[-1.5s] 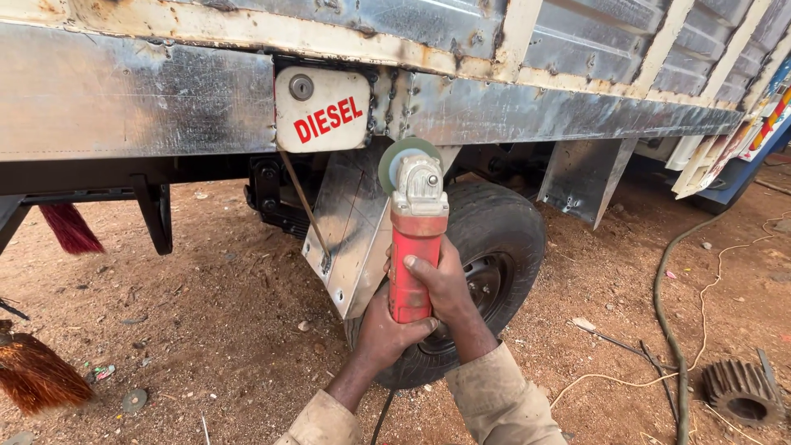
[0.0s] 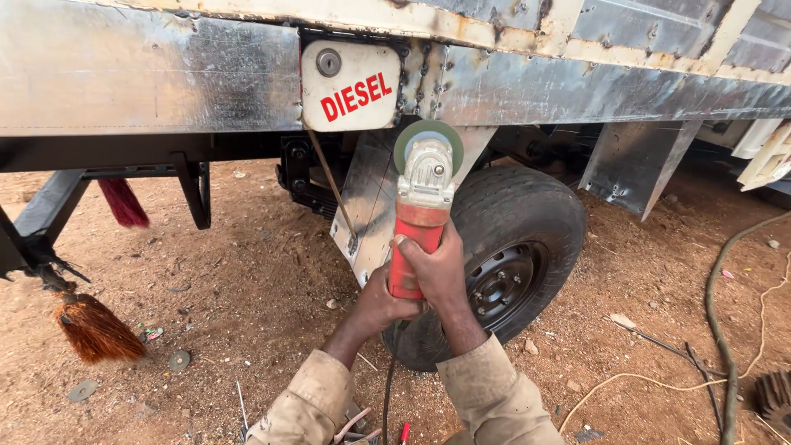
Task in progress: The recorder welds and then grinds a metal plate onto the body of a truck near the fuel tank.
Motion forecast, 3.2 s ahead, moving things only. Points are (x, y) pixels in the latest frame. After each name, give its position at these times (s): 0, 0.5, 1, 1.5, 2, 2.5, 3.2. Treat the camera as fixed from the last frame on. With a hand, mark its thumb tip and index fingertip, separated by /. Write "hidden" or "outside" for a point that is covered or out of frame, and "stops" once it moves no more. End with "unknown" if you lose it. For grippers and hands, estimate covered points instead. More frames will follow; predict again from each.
red angle grinder: (421, 214) (304, 239) (353, 208) (369, 156) (366, 157) (323, 156) (273, 273)
left hand: (422, 308)/(423, 281) (323, 350)/(256, 301) (404, 333)/(324, 277) (434, 274)/(358, 228) (418, 274)/(343, 225) (351, 281)/(308, 229) (302, 390)/(266, 333)
right hand: (401, 238)/(413, 216) (306, 254)/(280, 243) (386, 185)/(320, 205) (402, 123)/(341, 157) (389, 130)/(338, 159) (324, 147)/(305, 158) (265, 292)/(256, 267)

